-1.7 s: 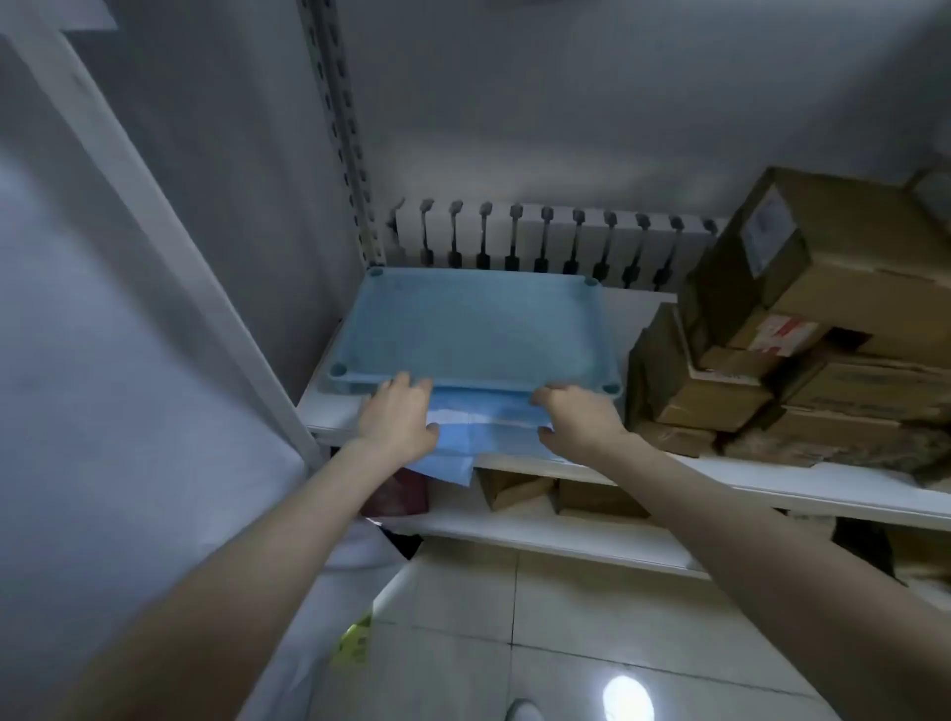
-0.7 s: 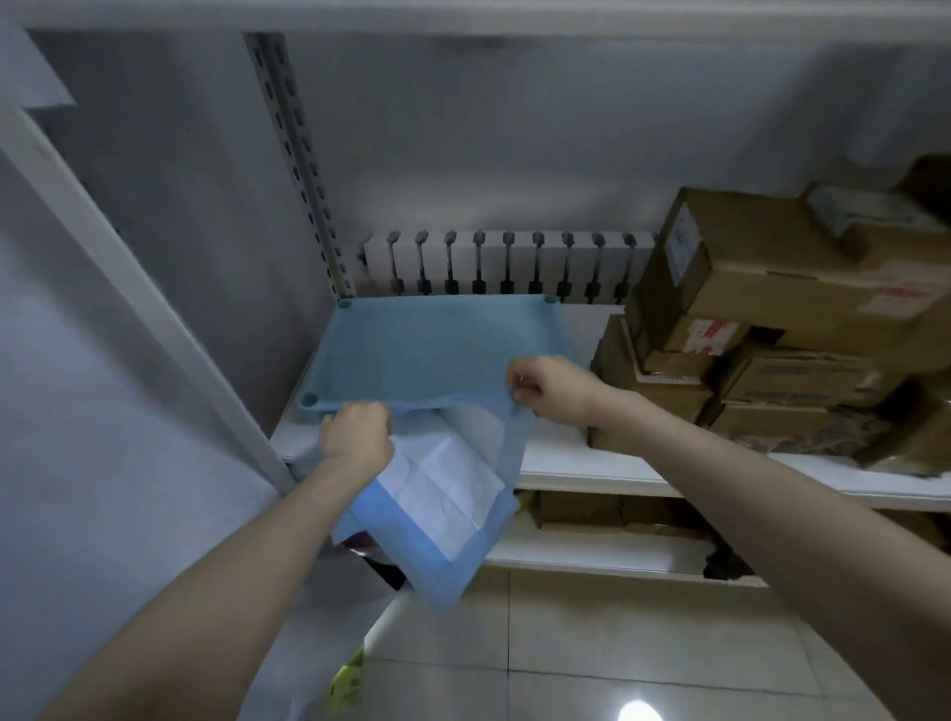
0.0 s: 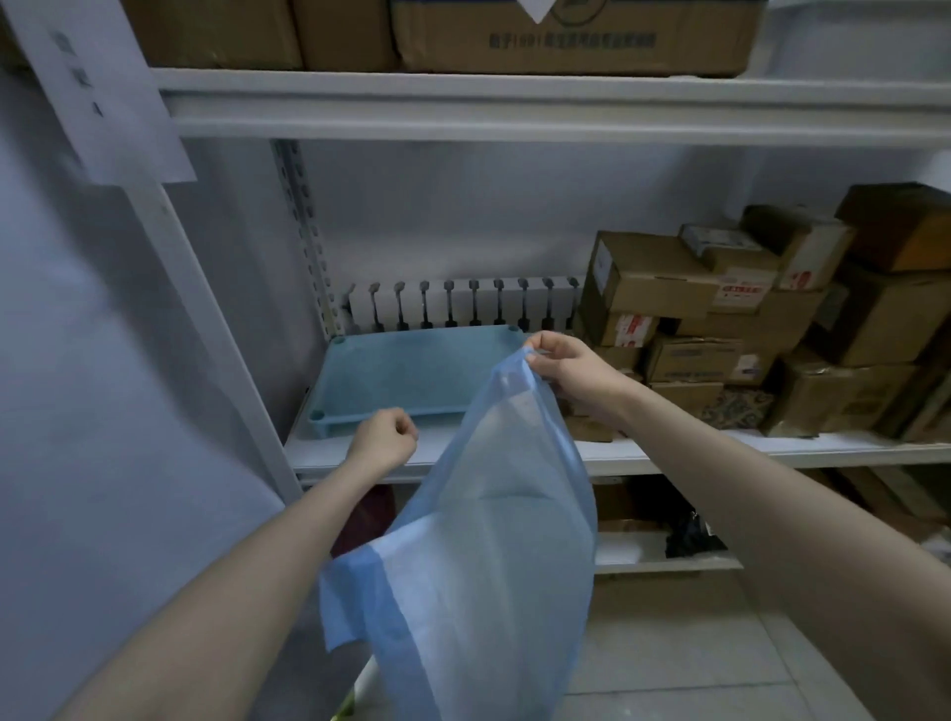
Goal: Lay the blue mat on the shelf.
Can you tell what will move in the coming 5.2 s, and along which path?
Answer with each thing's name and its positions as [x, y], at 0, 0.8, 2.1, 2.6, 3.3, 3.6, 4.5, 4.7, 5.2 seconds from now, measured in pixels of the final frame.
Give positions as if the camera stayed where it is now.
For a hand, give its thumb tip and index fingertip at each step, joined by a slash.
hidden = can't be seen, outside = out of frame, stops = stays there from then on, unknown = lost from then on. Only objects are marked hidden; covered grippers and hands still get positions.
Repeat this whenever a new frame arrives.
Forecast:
blue mat: [483, 557] [442, 465] [483, 482] [505, 431] [506, 475] [462, 457] [422, 368] [394, 365] [359, 369]
left hand: [416, 436]/[416, 441] [420, 346]/[438, 343] [523, 334]/[538, 346] [479, 351]/[479, 338] [452, 372]/[468, 380] [427, 345]/[451, 359] [355, 257]/[368, 264] [348, 234]/[360, 242] [366, 238]/[373, 247]
right hand: [520, 352]/[519, 364] [560, 332]/[560, 336] [495, 408]/[475, 402] [514, 355]/[508, 356] [527, 417]/[521, 422] [492, 447]/[463, 422] [432, 301]/[429, 321] [403, 320]/[391, 320] [367, 322]/[349, 298]

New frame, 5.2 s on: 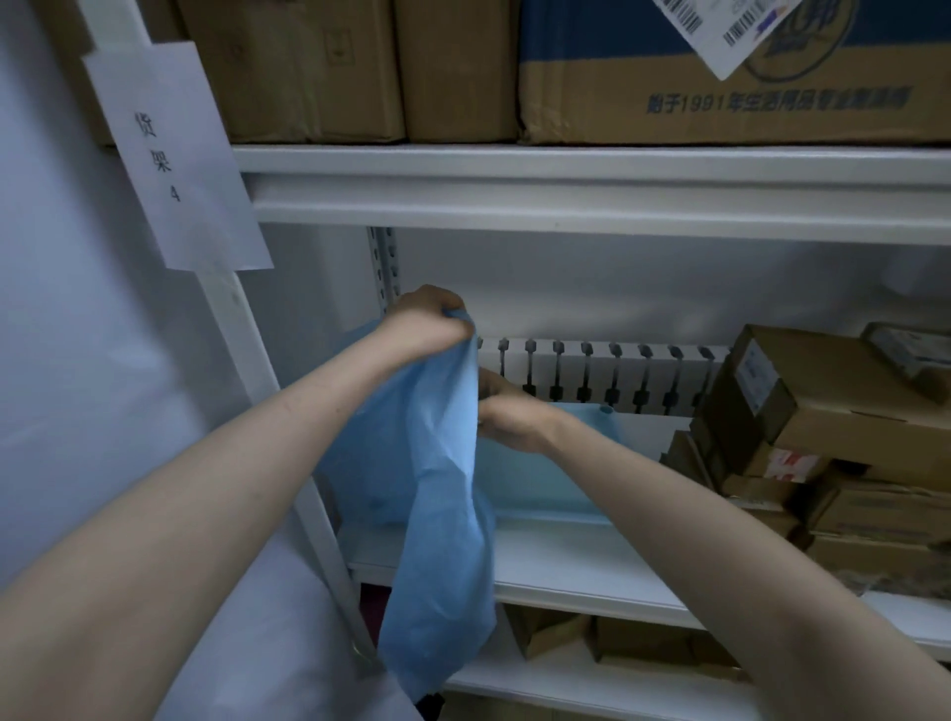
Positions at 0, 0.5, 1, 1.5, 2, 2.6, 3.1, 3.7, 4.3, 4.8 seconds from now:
blue mat: [431, 483] [488, 471] [522, 485] [519, 480] [519, 451] [507, 475] [513, 476] [513, 499] [531, 512] [531, 512]
left hand: [454, 326]/[461, 335] [416, 391]/[405, 384] [429, 348]/[420, 353] [438, 351]/[438, 349] [467, 379]/[459, 349] [449, 453]/[450, 457] [466, 492]/[458, 493] [476, 505]/[476, 481] [507, 467]/[498, 461] [614, 410]/[627, 419]
right hand: [445, 424]/[427, 390] [594, 396]/[585, 378] [653, 383]/[643, 395] [598, 355]/[597, 337] [573, 389]/[573, 358] [581, 477]/[584, 460] [568, 509]/[579, 514] [575, 518]/[579, 519] [566, 464]/[554, 449] [643, 450]/[652, 456]

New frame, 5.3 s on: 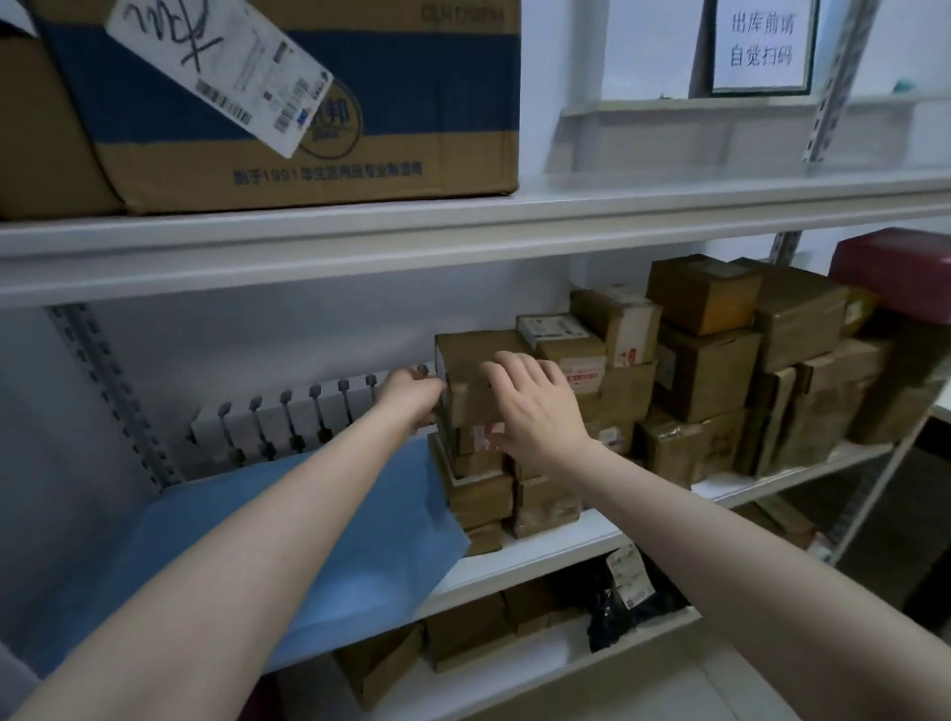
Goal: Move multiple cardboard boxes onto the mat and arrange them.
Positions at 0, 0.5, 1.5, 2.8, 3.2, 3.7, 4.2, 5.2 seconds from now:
plain-topped cardboard box: [475, 372] [464, 335] [321, 445] [191, 514] [185, 522] [180, 515] [159, 522] [159, 522]
cardboard box with red-printed tape: [475, 436] [475, 436] [475, 436] [475, 436] [475, 436] [475, 436] [475, 436] [467, 405]
left hand: [439, 379]/[435, 386] [388, 326]/[397, 342] [317, 498]/[289, 420] [132, 528]/[133, 535] [126, 562]/[124, 567] [149, 538]/[171, 529] [229, 504]/[231, 507] [421, 391]/[428, 402]
right hand: [493, 438]/[488, 370] [491, 387]/[488, 335] [341, 410]/[339, 431] [219, 518]/[234, 527] [213, 529]/[234, 537] [233, 519]/[233, 526] [302, 470]/[301, 480] [435, 394]/[476, 357]

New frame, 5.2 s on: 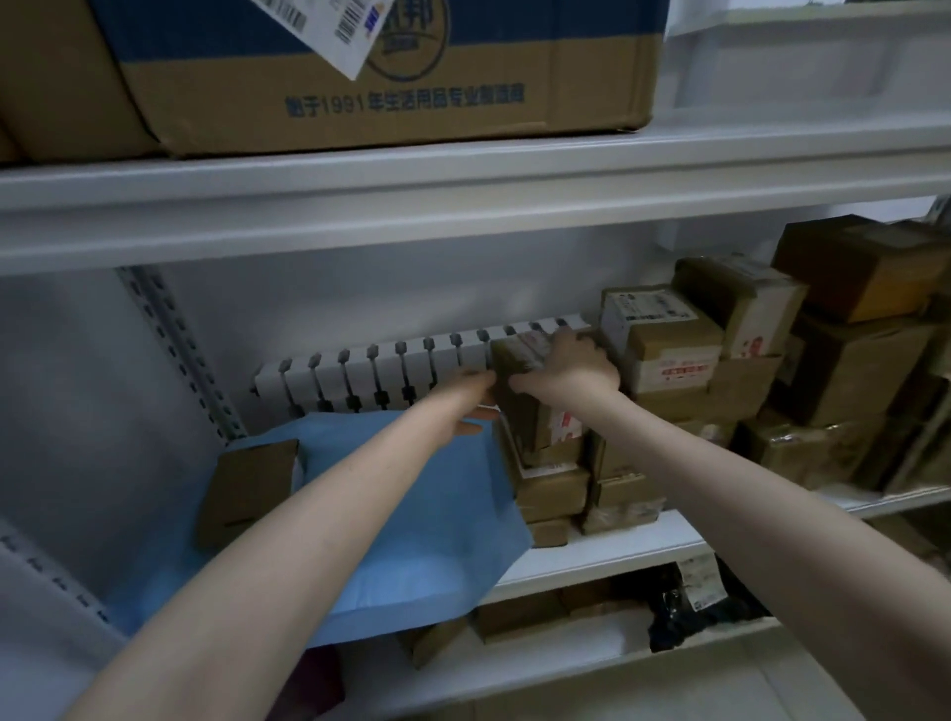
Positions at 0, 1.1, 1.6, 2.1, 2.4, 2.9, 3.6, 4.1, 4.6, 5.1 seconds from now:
cardboard box with red-printed tape: [541, 389] [245, 487] [226, 539] [222, 549] [221, 569] [213, 545] [221, 539] [226, 526] stops
left hand: [491, 374]/[499, 386] [154, 461]/[168, 493] [169, 538]/[172, 530] [162, 544]/[163, 538] [171, 544]/[171, 541] [152, 539]/[160, 529] [171, 541]/[162, 530] [174, 529]/[174, 516] [192, 520]/[193, 518] [333, 450]/[346, 458]
right hand: [508, 379]/[556, 337] [261, 519]/[264, 459] [236, 573]/[230, 494] [227, 576]/[225, 502] [220, 568]/[240, 524] [253, 587]/[220, 510] [251, 571]/[258, 490] [255, 559]/[258, 482] [259, 540]/[265, 485] [375, 437]/[381, 445]

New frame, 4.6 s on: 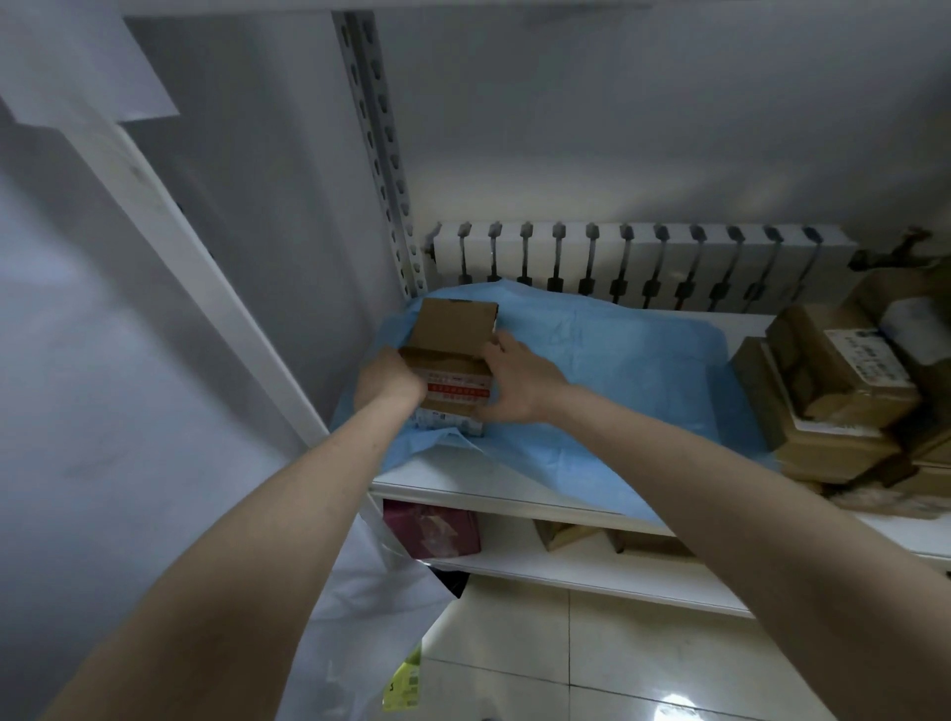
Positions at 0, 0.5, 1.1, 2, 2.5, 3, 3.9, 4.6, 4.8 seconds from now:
cardboard box with white label and white tape: outside outside outside outside [884, 272] [658, 282] [550, 289] [525, 328] [521, 329]
left hand: [407, 374]/[405, 371] [565, 338]/[571, 350] [944, 295]/outside [918, 264]/outside [846, 210]/[784, 241] [605, 236]/[599, 278] [468, 287]/[465, 290] [461, 348]/[461, 357] [463, 347]/[460, 353]
right hand: [471, 411]/[475, 356] [619, 335]/[619, 345] outside outside outside/[872, 264] [684, 298]/[672, 295] [557, 308]/[579, 298] [504, 328]/[570, 340] [527, 341]/[533, 321]

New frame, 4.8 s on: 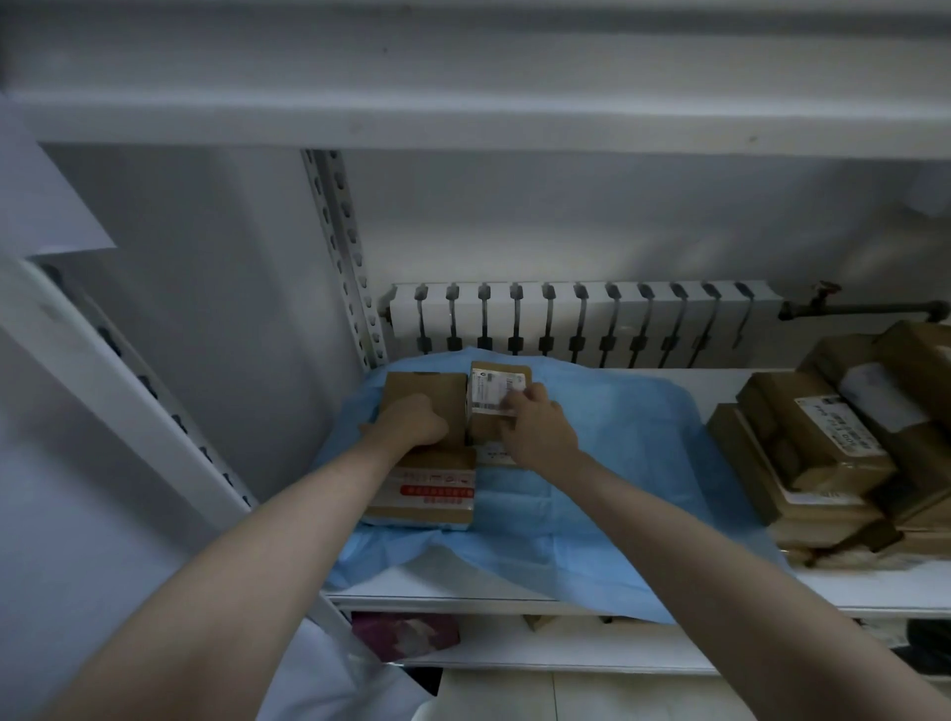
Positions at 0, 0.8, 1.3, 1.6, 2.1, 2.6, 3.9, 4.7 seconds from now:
small narrow cardboard box with label: [814, 431] [814, 431] [798, 414] [787, 410] [705, 419] [629, 467] [513, 494] [510, 488]
left hand: [437, 431]/[435, 439] [628, 398]/[638, 388] [763, 449]/[758, 437] [763, 452]/[755, 445] [633, 411]/[643, 408] [592, 457]/[549, 439] [466, 488]/[463, 458] [655, 452]/[649, 427]
right hand: [505, 420]/[508, 397] [729, 364]/[731, 381] [779, 445]/[833, 406] [760, 458]/[820, 391] [742, 405]/[709, 411] [711, 450]/[659, 491] [543, 525]/[535, 480] [743, 430]/[749, 419]

